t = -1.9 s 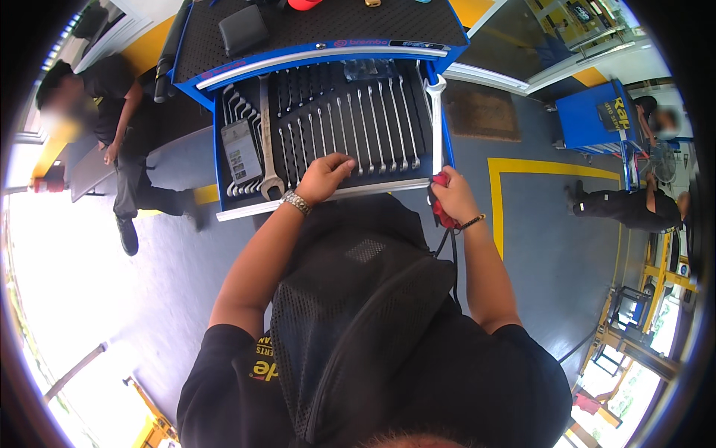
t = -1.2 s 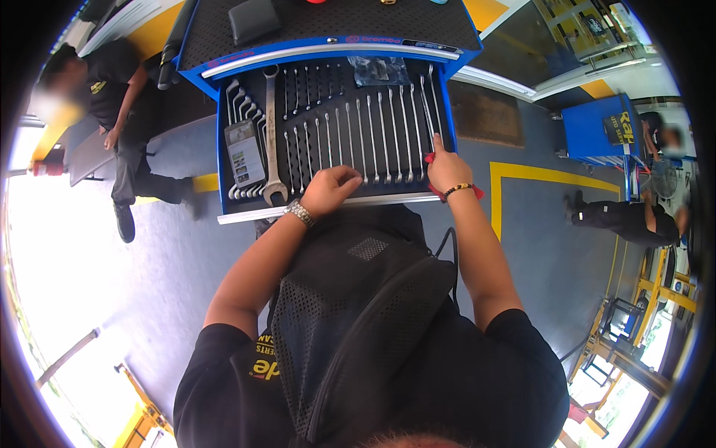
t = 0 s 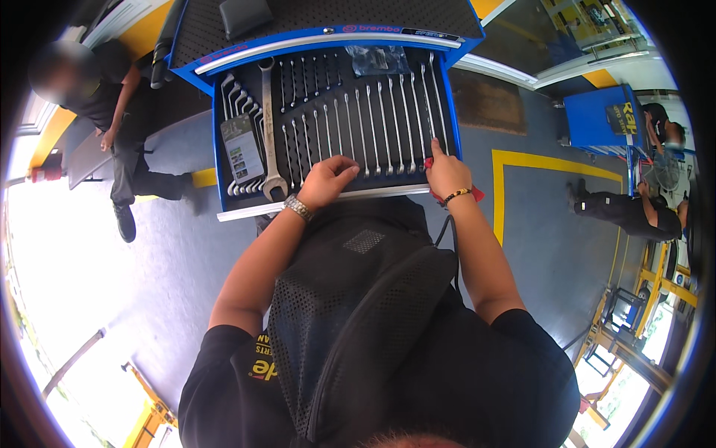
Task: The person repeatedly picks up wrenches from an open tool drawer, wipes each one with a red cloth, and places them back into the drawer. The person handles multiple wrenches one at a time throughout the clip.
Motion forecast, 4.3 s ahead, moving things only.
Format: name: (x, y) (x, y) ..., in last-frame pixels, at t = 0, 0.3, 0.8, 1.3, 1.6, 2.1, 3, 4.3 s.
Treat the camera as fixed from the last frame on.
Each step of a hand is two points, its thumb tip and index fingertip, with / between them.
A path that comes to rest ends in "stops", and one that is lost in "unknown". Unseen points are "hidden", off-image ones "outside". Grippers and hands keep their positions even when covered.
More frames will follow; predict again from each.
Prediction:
large silver combination wrench: (440, 105) (440, 105) (439, 105) (454, 103) (471, 97) (490, 120) (468, 146) (468, 156)
red cloth: (439, 188) (441, 186) (445, 171) (480, 171) (507, 157) (534, 171) (531, 161) (508, 112)
left hand: (355, 170)/(353, 167) (358, 172)/(355, 170) (351, 164)/(350, 166) (349, 166)/(349, 167) (353, 167)/(351, 167) (354, 167)/(350, 165) (387, 189)/(374, 171) (403, 200)/(378, 187)
right hand: (433, 168)/(436, 142) (432, 165)/(434, 139) (442, 163)/(449, 152) (475, 144)/(476, 141) (504, 127)/(506, 126) (545, 133)/(548, 120) (559, 118)/(552, 91) (541, 89)/(525, 87)

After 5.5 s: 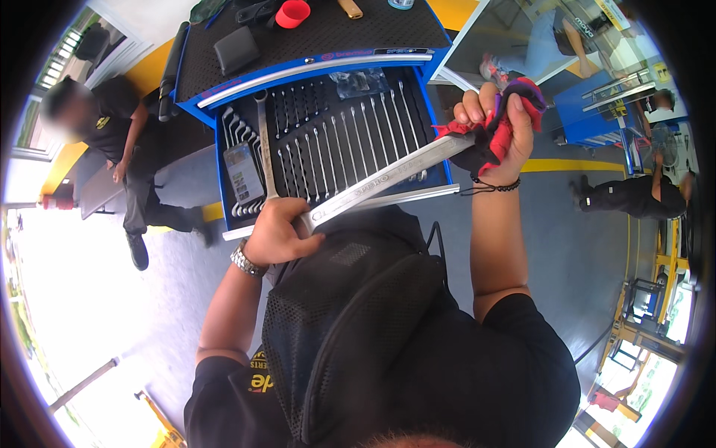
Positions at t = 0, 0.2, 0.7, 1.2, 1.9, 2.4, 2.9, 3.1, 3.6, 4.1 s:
large silver combination wrench: (397, 172) (400, 190) (418, 111) (320, 122) (304, 168) (380, 169) (384, 165) (385, 168) (391, 171) (387, 174)
red cloth: (500, 125) (506, 145) (403, 111) (375, 155) (399, 173) (467, 117) (477, 124) (456, 137) (450, 118) (446, 130)
left hand: (317, 238)/(300, 224) (317, 252)/(309, 236) (360, 211)/(358, 182) (329, 134)/(306, 81) (195, 162)/(223, 174) (315, 225)/(337, 175) (335, 209)/(333, 184) (343, 205)/(333, 190) (353, 220)/(343, 211) (357, 210)/(337, 208)
right hand: (523, 94)/(502, 110) (542, 97)/(527, 120) (406, 91)/(389, 98) (358, 164)/(368, 150) (386, 184)/(387, 161) (451, 117)/(457, 105) (507, 115)/(489, 103) (477, 123)/(460, 108) (490, 108)/(453, 92) (487, 120)/(451, 99)

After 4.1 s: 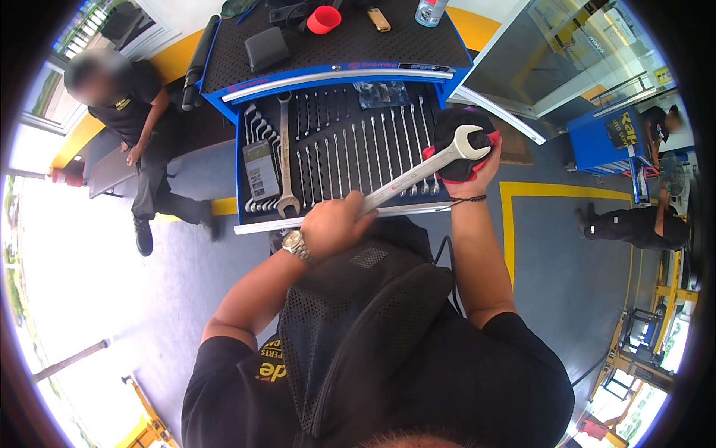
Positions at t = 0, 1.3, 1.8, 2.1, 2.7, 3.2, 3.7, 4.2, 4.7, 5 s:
large silver combination wrench: (403, 183) (386, 128) (463, 143) (451, 175) (363, 178) (397, 152) (459, 135) (487, 185) (486, 194) (433, 166)
red cloth: (462, 146) (395, 172) (390, 169) stops
left hand: (371, 215)/(351, 211) (369, 178)/(386, 178) (381, 186)/(377, 185) (370, 188)/(367, 177) (284, 152)/(311, 158) (298, 178)/(309, 178) (341, 199)/(340, 196) stops
right hand: (501, 139)/(469, 116) (400, 149)/(401, 134) (453, 143)/(452, 128) (447, 184)/(443, 162) (418, 196)/(414, 184) (430, 207)/(416, 198) (457, 200)/(446, 190) (512, 146)/(494, 124) (516, 148)/(501, 134) (426, 169)/(440, 164)

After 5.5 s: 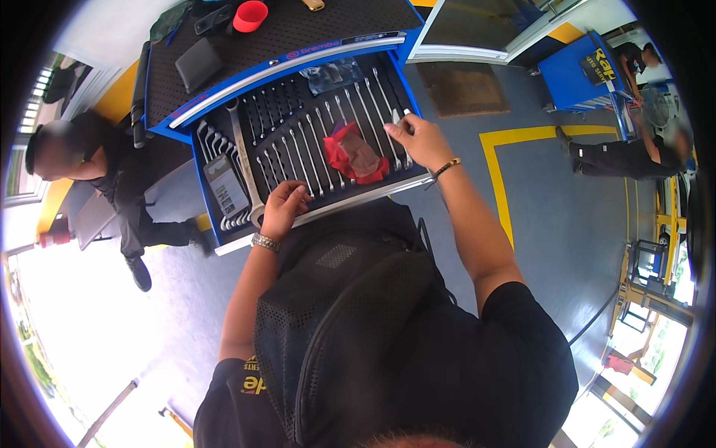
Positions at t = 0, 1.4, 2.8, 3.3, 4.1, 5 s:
large silver combination wrench: (404, 132) (456, 197) (453, 203) (503, 198) (428, 270) (443, 237)
left hand: (300, 188)/(304, 185) (290, 182)/(298, 181) (333, 208)/(326, 200) (332, 206)/(325, 198) stops
right hand: (387, 126)/(404, 134) (481, 114)/(466, 111) (459, 125)/(436, 126) (499, 133)/(480, 128) (418, 251)/(416, 249) (427, 241)/(426, 244)

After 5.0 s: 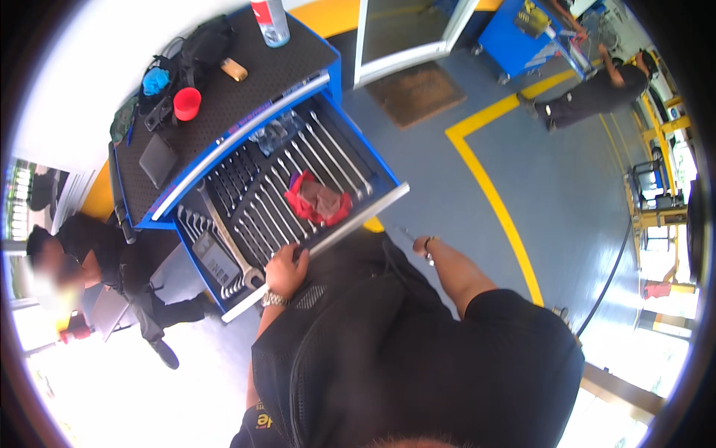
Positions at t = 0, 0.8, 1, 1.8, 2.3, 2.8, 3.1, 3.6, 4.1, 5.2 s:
large silver combination wrench: (416, 243) (397, 265) (397, 260) (383, 253) (410, 191) (437, 148) (433, 157) (410, 191) (401, 214) (399, 228)
right hand: (403, 253)/(403, 256) (402, 273)/(401, 275) (403, 270)/(402, 273) (392, 263)/(388, 258) (399, 208)/(398, 208) (430, 147)/(424, 155) (436, 141)/(426, 149) (419, 151)/(412, 159) (397, 190)/(397, 208) (391, 223)/(389, 224)

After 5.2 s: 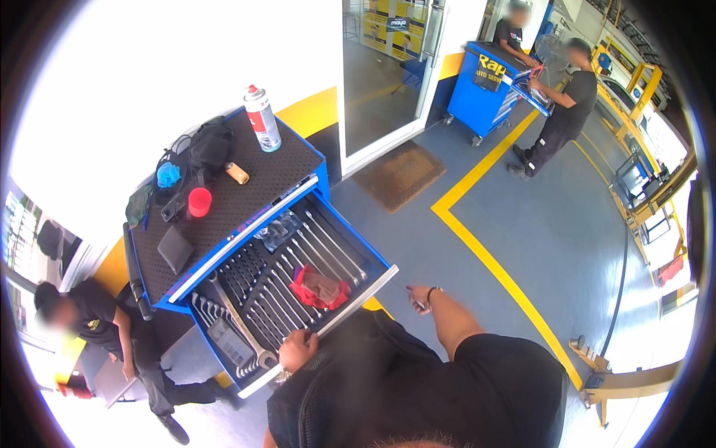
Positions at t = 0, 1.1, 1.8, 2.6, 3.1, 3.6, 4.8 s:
large silver combination wrench: (416, 302) (409, 306) (427, 248) (429, 246) (427, 259) (409, 300) (395, 220)
right hand: (408, 299)/(406, 300) (417, 321)/(418, 320) (416, 270)/(419, 273) (442, 211)/(434, 215) (430, 243)/(435, 249) (417, 276)/(414, 289) (372, 239)/(370, 253)

